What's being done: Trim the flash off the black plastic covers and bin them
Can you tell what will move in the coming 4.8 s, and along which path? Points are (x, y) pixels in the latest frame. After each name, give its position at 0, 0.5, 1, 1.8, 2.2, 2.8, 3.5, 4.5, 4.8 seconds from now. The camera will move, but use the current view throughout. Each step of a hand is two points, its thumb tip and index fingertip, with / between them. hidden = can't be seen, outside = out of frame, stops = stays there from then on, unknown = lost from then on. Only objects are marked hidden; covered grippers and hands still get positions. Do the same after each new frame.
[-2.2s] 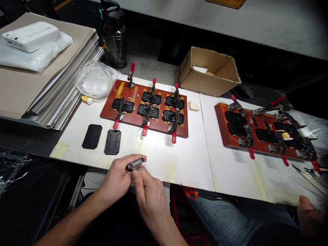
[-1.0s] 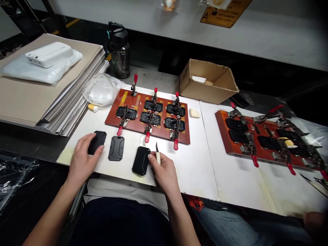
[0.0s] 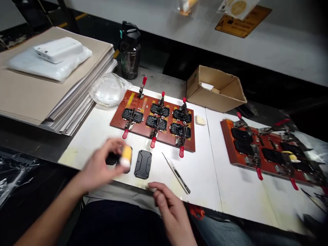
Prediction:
small yellow and white bottle: (126, 156) (157, 169) (148, 178) (147, 175) (154, 163) (150, 164) (163, 181) (131, 178) (124, 164)
left hand: (126, 160)/(125, 142) (145, 175)/(151, 154) (144, 178)/(152, 150) (144, 181)/(153, 150) (145, 181)/(153, 151) (146, 183)/(154, 155) (130, 174)/(134, 147) (124, 170)/(127, 140) (120, 178)/(127, 147)
right hand: (157, 193)/(150, 186) (153, 174)/(154, 166) (148, 174)/(145, 165) (149, 170)/(146, 164) (153, 171)/(152, 166) (154, 174)/(151, 165) (159, 184)/(161, 176) (129, 175)/(126, 172) (123, 165)/(122, 163)

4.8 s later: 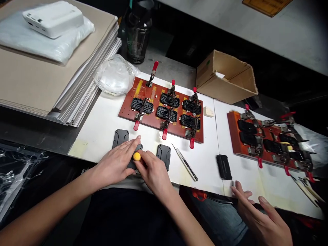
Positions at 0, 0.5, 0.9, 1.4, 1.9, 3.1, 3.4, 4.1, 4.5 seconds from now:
black plastic cover: (120, 139) (120, 139) (120, 139) (120, 139) (120, 142) (113, 148) stops
small yellow and white bottle: (136, 156) (144, 152) (144, 150) (141, 178) (143, 158) (115, 154) (123, 155) (122, 140) (119, 150)
left hand: (134, 170)/(142, 140) (135, 169)/(142, 139) (135, 168)/(143, 140) (135, 168)/(143, 139) (120, 157)/(125, 131) (109, 157)/(113, 128) stops
right hand: (138, 158)/(136, 156) (147, 150)/(147, 146) (145, 159)/(143, 156) (143, 177)/(138, 175) (140, 160)/(139, 155) (115, 154)/(113, 151) (120, 159)/(117, 154) (122, 144)/(122, 141) (118, 155)/(117, 154)

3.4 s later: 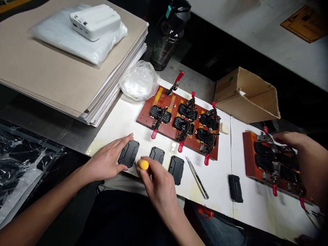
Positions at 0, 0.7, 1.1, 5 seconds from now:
black plastic cover: (129, 154) (129, 153) (129, 153) (150, 149)
black plastic cover: (235, 188) (235, 188) (235, 188) (168, 99)
small yellow and white bottle: (143, 165) (142, 149) (142, 159) hidden
left hand: (126, 163)/(134, 135) (127, 164)/(134, 136) (126, 163)/(134, 136) (166, 101)/(168, 91)
right hand: (140, 168)/(137, 162) (141, 152)/(141, 149) (137, 163)/(135, 161) (178, 96)/(182, 98)

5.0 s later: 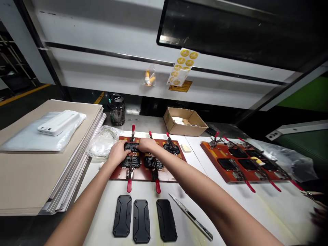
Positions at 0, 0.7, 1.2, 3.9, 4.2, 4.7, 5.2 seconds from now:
black plastic cover: (175, 163) (175, 163) (175, 163) hidden hidden hidden outside
craft knife with pale handle: (191, 216) (191, 216) (191, 216) (191, 216) (191, 216) (187, 205) (179, 239)
red-handled toggle clamp: (133, 134) (133, 138) (136, 137) (137, 140) stops
right hand: (137, 143)/(141, 142) (130, 131)/(135, 132) (136, 127)/(140, 130) (247, 160)/(223, 173) (228, 137)/(228, 155) (200, 212)/(200, 218) unknown

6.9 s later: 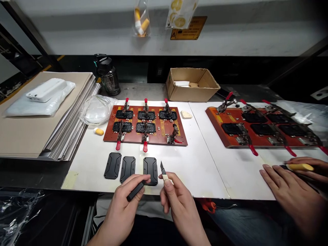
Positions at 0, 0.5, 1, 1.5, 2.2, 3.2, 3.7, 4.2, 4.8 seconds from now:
black plastic cover: (136, 191) (134, 190) (136, 186) (142, 197) (136, 187) (135, 190) (160, 181) (174, 169) (174, 169)
craft knife with pale handle: (166, 178) (170, 172) (162, 176) (158, 184) (133, 200) (161, 178) (180, 186) (192, 174) (208, 172)
small yellow and white bottle: (98, 131) (98, 131) (98, 131) (98, 131) (98, 131) (98, 131) (98, 131) (98, 131) (118, 146)
left hand: (145, 185)/(151, 174) (142, 185)/(147, 176) (145, 182)/(149, 174) (149, 199)/(151, 184) (138, 190)/(147, 175) (139, 187)/(147, 177) (144, 184)/(156, 165) (141, 176)/(146, 163) (122, 152)/(119, 147)
right hand: (164, 180)/(160, 183) (159, 169)/(161, 180) (152, 176)/(152, 167) (144, 185)/(147, 181) (135, 199)/(132, 217) (161, 177)/(160, 197) (171, 183)/(170, 194) (190, 174)/(188, 171) (189, 183)/(185, 173)

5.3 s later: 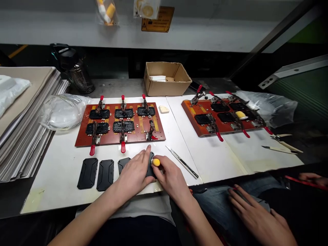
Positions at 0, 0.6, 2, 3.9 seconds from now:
black plastic cover: (88, 173) (88, 173) (88, 173) outside
small yellow and white bottle: (156, 162) (169, 171) (167, 190) (64, 140)
red-handled screwdriver: (307, 182) (307, 182) hidden outside
left hand: (152, 178)/(153, 148) (153, 181)/(152, 146) (158, 186)/(160, 163) outside/(89, 231)
right hand: (158, 168)/(157, 163) (166, 177)/(163, 171) (166, 195)/(166, 196) outside

